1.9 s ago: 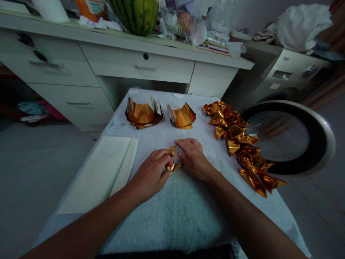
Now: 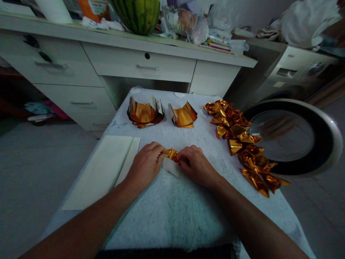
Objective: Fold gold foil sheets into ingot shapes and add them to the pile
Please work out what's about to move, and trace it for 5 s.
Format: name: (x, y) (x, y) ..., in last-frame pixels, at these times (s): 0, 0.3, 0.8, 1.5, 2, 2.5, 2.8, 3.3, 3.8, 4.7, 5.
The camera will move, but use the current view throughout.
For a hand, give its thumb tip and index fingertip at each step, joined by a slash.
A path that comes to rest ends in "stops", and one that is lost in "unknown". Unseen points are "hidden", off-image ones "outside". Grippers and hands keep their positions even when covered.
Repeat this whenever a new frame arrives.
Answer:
left hand: (162, 155)/(167, 156) (163, 157)/(170, 158) (165, 166)/(172, 168) (168, 170)/(173, 169) (171, 171)/(173, 173) (172, 168)/(172, 171) (171, 167)/(171, 169) (170, 166)/(172, 169) stops
right hand: (183, 161)/(178, 164) (181, 163)/(176, 166) (179, 177)/(175, 166) (180, 177)/(178, 168) (181, 172)/(178, 171) (180, 166)/(180, 167) (181, 167)/(177, 165) (187, 168)/(177, 164) (182, 168)/(176, 164) stops

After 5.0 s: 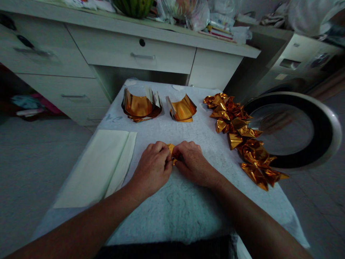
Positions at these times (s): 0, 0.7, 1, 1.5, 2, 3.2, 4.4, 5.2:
left hand: (167, 160)/(170, 162) (168, 161)/(171, 162) (168, 163)/(172, 161) (167, 163)/(172, 162) (165, 164)/(172, 163) (160, 157)/(168, 158) (163, 161)/(162, 163) (164, 164)/(171, 167)
right hand: (179, 161)/(175, 158) (179, 161)/(174, 153) (177, 161)/(173, 148) (185, 165)/(173, 147) (183, 167)/(176, 160) (178, 161)/(177, 162) (183, 158)/(179, 159) (179, 161)/(176, 163)

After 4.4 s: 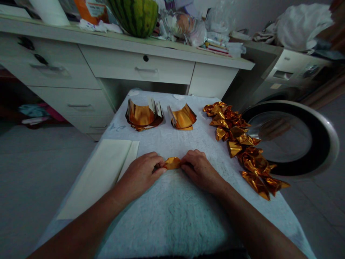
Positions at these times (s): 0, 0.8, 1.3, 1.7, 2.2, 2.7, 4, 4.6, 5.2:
left hand: (164, 169)/(163, 172) (166, 172)/(172, 176) (168, 170)/(173, 168) (166, 167)/(163, 172) (165, 166)/(164, 168) (164, 166)/(164, 167) (160, 164)/(167, 167) (161, 167)/(168, 167) (160, 167)/(172, 164)
right hand: (184, 166)/(180, 168) (180, 169)/(177, 171) (181, 166)/(180, 166) (179, 163)/(182, 167) (182, 162)/(184, 167) (180, 161)/(183, 166) (178, 165)/(175, 168) (166, 166)/(175, 164) (176, 164)/(177, 163)

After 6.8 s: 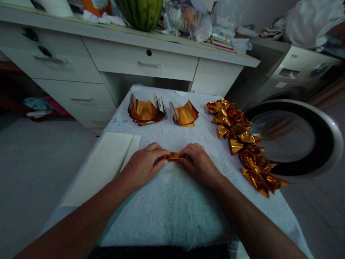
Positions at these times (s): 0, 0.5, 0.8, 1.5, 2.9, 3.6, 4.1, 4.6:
left hand: (166, 160)/(172, 156) (167, 157)/(173, 157) (168, 159)/(175, 158) (165, 155)/(171, 151) (161, 159)/(169, 157) (166, 161)/(169, 157) (167, 154)/(168, 153) (165, 152)/(167, 155)
right hand: (180, 158)/(179, 159) (180, 157)/(178, 158) (179, 156)/(177, 159) (186, 155)/(183, 156) (189, 154)/(190, 153) (185, 157)/(183, 156) (187, 156)/(183, 153) (187, 158)/(183, 156)

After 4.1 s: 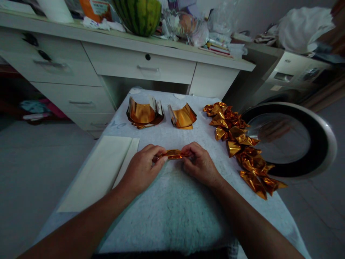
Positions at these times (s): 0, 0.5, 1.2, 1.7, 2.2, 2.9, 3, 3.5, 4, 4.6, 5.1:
folded gold foil sheet: (174, 154) (173, 155) (172, 161) (177, 160) (178, 160) (179, 162) (178, 162) (178, 164) (178, 166) (177, 166) (177, 161)
left hand: (166, 157)/(167, 156) (164, 155)/(166, 157) (162, 151)/(166, 154) (167, 158)/(171, 154) (167, 158)/(169, 157) (169, 164)/(167, 163) (168, 163)/(167, 164) (170, 165)/(168, 165) (170, 167)/(170, 166) (170, 165)/(169, 164) (166, 166)/(174, 170)
right hand: (185, 159)/(182, 155) (186, 160)/(182, 158) (184, 164)/(180, 161) (191, 159)/(187, 156) (193, 163)/(187, 160) (193, 164)/(187, 160) (193, 164)/(188, 161) (191, 166)/(189, 163) (190, 167)/(189, 163) (187, 166)/(190, 161) (182, 156)/(184, 157)

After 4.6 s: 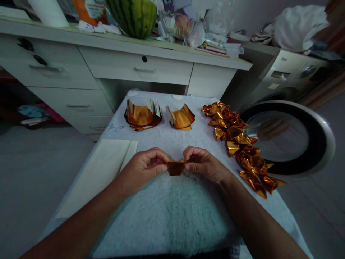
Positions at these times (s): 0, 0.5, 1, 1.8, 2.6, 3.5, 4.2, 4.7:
folded gold foil sheet: (176, 168) (175, 162) (173, 161) (171, 159) (173, 159) stops
left hand: (169, 167)/(168, 166) (165, 168)/(173, 171) (166, 161)/(168, 159) (162, 158)/(166, 155) (165, 158)/(169, 157) (166, 157)/(170, 156) (167, 159)/(171, 158) (167, 159)/(172, 159)
right hand: (186, 168)/(188, 163) (181, 158)/(183, 158) (181, 158)/(181, 160) (179, 161)/(180, 161) (181, 157)/(179, 159) (182, 157)/(179, 156) stops

